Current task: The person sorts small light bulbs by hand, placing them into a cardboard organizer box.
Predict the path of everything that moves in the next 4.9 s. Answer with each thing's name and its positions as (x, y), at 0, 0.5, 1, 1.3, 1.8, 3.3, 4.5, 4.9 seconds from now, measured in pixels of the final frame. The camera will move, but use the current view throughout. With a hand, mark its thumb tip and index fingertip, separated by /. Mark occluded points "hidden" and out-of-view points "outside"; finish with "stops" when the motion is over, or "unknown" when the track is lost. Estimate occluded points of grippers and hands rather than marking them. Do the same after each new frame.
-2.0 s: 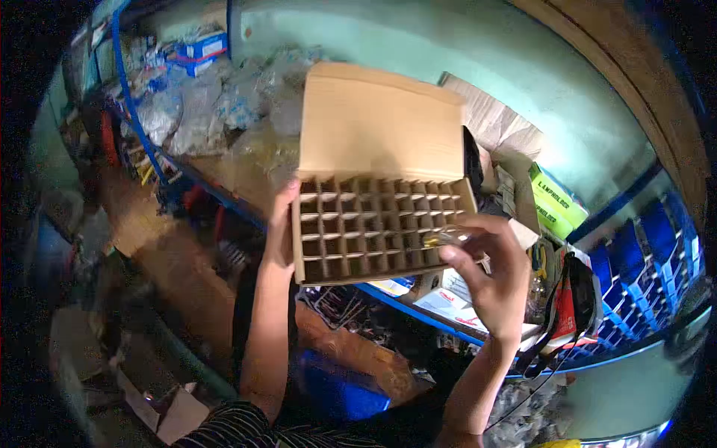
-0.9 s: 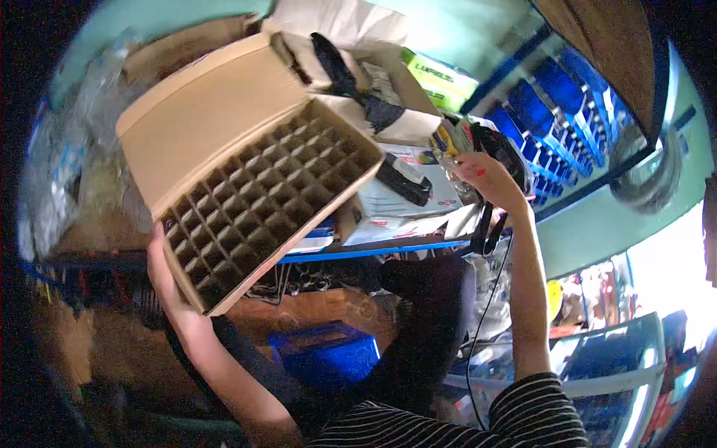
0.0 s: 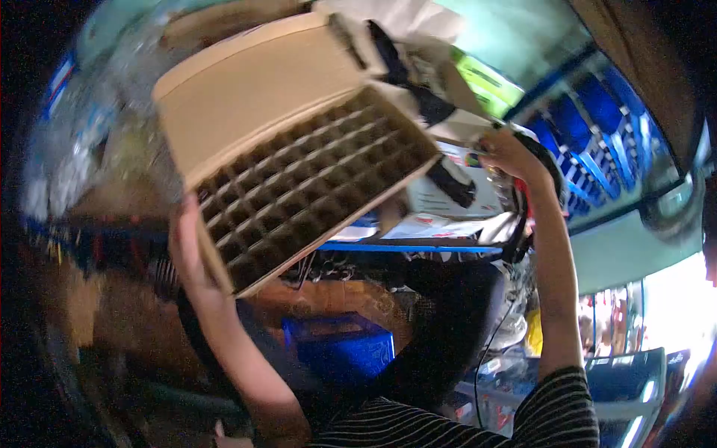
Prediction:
cardboard organizer box with dividers: (291, 159) (260, 171) (221, 198) (246, 185) (250, 183) (231, 203) (257, 181) (255, 176)
small clear light bulb: (482, 151) (497, 85) (195, 213) stops
small clear light bulb: hidden hidden hidden hidden (507, 189) (209, 187) (212, 199) (212, 199)
left hand: (213, 230)/(192, 194) (183, 193)/(200, 195) (147, 226)/(165, 227) (156, 223)/(171, 219) (154, 215)/(164, 209) (163, 218)/(177, 212) (157, 213)/(163, 205) (156, 211)/(173, 203)
right hand: (483, 160)/(482, 149) (493, 96)/(497, 77) (206, 194)/(188, 167) (524, 150)/(526, 137) (502, 194)/(504, 183) (215, 197)/(189, 177) (511, 180)/(512, 169) (493, 207)/(497, 183)

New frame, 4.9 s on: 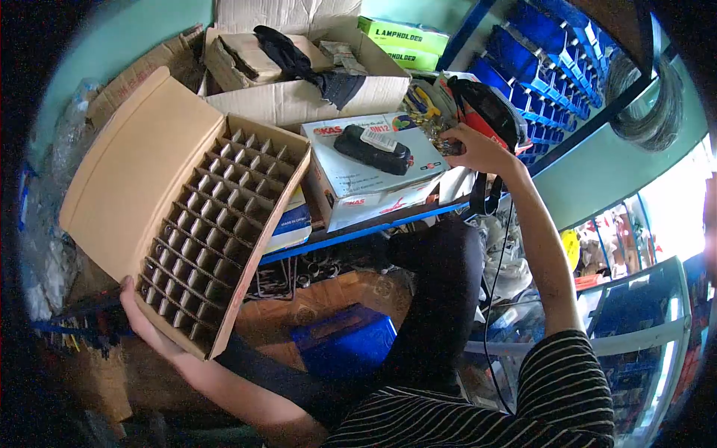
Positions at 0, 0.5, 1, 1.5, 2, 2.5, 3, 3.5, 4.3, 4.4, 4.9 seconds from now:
cardboard organizer box with dividers: (195, 215) (195, 214) (194, 215) (184, 230) (174, 241) (179, 232) (194, 217) (190, 217) (193, 215) (189, 221) (182, 230)
small clear light bulb: (448, 146) (444, 146) (457, 135) (217, 153) (171, 189) (176, 213) stops
small clear light bulb: hidden hidden hidden (249, 130) (193, 162) (189, 161) (185, 195) stops
small clear light bulb: hidden hidden hidden hidden hidden hidden hidden (446, 143) (463, 118) (417, 103) (192, 165)
right hand: (443, 163)/(442, 137) (438, 157)/(435, 137) (448, 141)/(454, 130) (212, 172)/(210, 143) (165, 207)/(158, 182) (167, 209)/(160, 176) (404, 78)/(403, 70) (441, 158)/(442, 136) (461, 102)/(456, 113) (413, 90)/(409, 98) (178, 184)/(202, 158)

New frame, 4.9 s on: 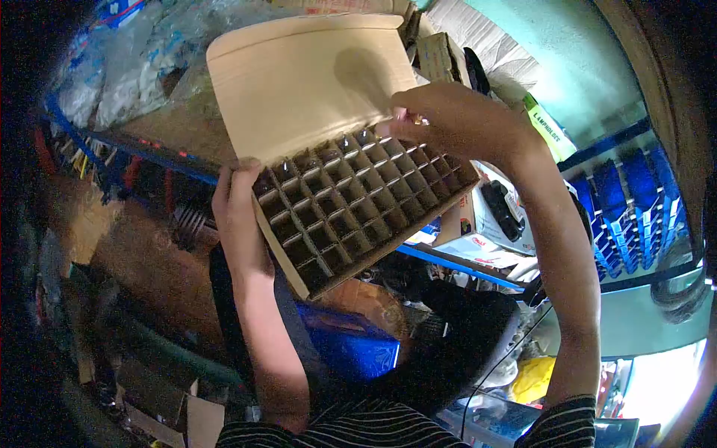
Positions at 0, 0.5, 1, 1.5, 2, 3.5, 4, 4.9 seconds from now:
cardboard organizer box with dividers: (342, 162) (343, 164) (340, 161) (339, 155) (337, 159) (352, 157) (341, 160) (329, 151)
small clear light bulb: (394, 121) (393, 120) (381, 131) stops
small clear light bulb: hidden (417, 137) (418, 129) (400, 123) stops
left hand: (249, 163)/(260, 159) (249, 162)/(262, 162) (247, 163)/(264, 162) (252, 159)/(272, 155) (235, 156)/(239, 157) (256, 156)/(277, 151) (251, 162)/(264, 158) (230, 160)/(232, 154)
right hand: (387, 128)/(408, 124) (398, 116)/(391, 114) (423, 139)/(411, 118) (406, 133)/(402, 115) (562, 177)/(561, 172) (463, 140)/(459, 119) (427, 131)/(414, 113) (526, 123)/(525, 111)

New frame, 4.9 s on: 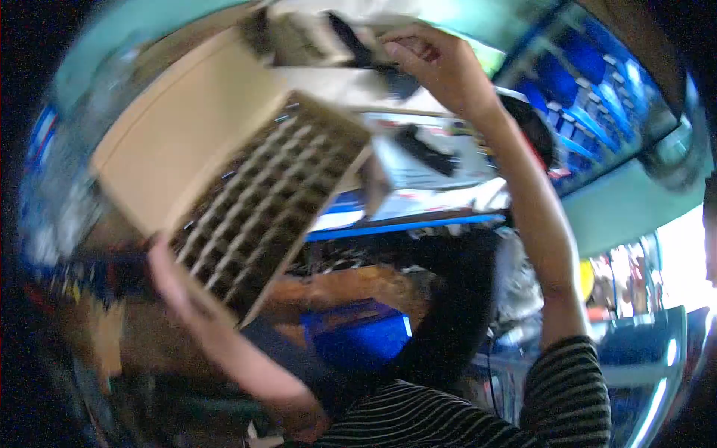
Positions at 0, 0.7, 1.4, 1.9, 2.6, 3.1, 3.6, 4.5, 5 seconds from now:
cardboard organizer box with dividers: (235, 179) (227, 173) (236, 175) (230, 184) (225, 182) stops
small clear light bulb: hidden (461, 121) (342, 80) (303, 93) (298, 105) (295, 114) stops
small clear light bulb: hidden hidden hidden (321, 89) (311, 104) (314, 118) stops
small clear light bulb: hidden hidden hidden hidden hidden hidden (464, 110) (284, 96) (324, 119)
left hand: (156, 235)/(162, 225) (183, 251)/(165, 222) (151, 228)/(180, 207) (151, 228)/(173, 209) (148, 230)/(172, 211) (143, 246)/(148, 234) (144, 236)/(153, 219) (146, 233)/(171, 212) (142, 232)/(168, 216)
right hand: (391, 51)/(390, 40) (462, 132)/(462, 119) (337, 91)/(338, 76) (292, 110)/(287, 84) (303, 117)/(299, 95) (471, 92)/(469, 85) (457, 117)/(454, 109) (297, 104)/(281, 83) (330, 108)/(323, 86)

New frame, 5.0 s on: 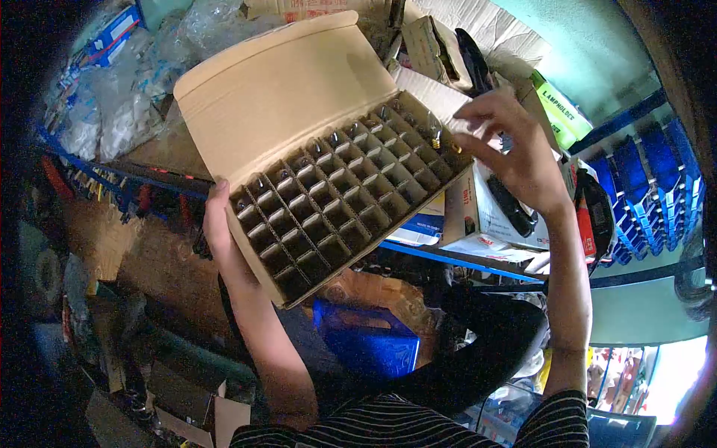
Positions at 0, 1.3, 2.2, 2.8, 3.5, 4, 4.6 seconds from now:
small clear light bulb: hidden hidden (569, 218) (414, 113) (412, 111) (411, 127) hidden
left hand: (215, 178)/(247, 170) (211, 197)/(208, 183) (205, 196)/(207, 178) (219, 184)/(245, 176) (219, 188)/(244, 178) (219, 185)/(251, 175) (209, 188)/(228, 176)
right hand: (462, 138)/(461, 113) (561, 206)/(564, 194) (564, 220)/(567, 210) (410, 118)/(414, 101) (416, 118)/(401, 93) (412, 146)/(401, 113) (550, 242)/(556, 220)

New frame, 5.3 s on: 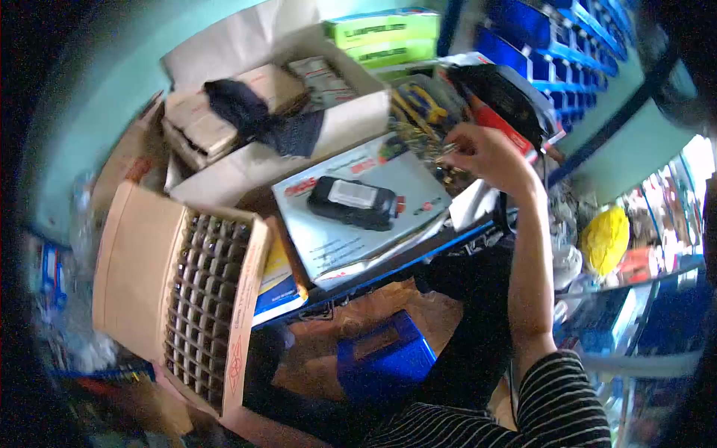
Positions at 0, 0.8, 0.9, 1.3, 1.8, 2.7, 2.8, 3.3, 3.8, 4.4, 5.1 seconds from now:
cardboard organizer box with dividers: (185, 297) (188, 302) (182, 303) (208, 293) (209, 313) stops
small clear light bulb: (448, 150) (230, 239) (230, 239) hidden hidden hidden hidden hidden hidden hidden hidden
small clear light bulb: hidden hidden hidden hidden (429, 144) (250, 134) (220, 165) (216, 172) (232, 191) hidden hidden
small clear light bulb: hidden hidden hidden hidden hidden (289, 141) (254, 163) (257, 147) (261, 130) (235, 178) (207, 229)
left hand: (158, 354)/(162, 339) (155, 377)/(158, 345) (177, 393)/(156, 371) (182, 393)/(180, 359) (174, 443)/(185, 426) (231, 157)/(270, 149) (208, 189)/(226, 172) (220, 200)/(234, 175) (231, 189)/(232, 173) (229, 186)/(237, 169) (203, 240)/(192, 232)
right hand: (449, 160)/(453, 142) (241, 153)/(243, 127) (349, 84)/(357, 72) (429, 165)/(432, 132) (422, 151)/(425, 132) (263, 159)/(258, 145) (223, 187)/(222, 168) (225, 191)/(219, 185) (267, 141)/(245, 141) (255, 198)/(257, 183) (278, 150)/(286, 162)

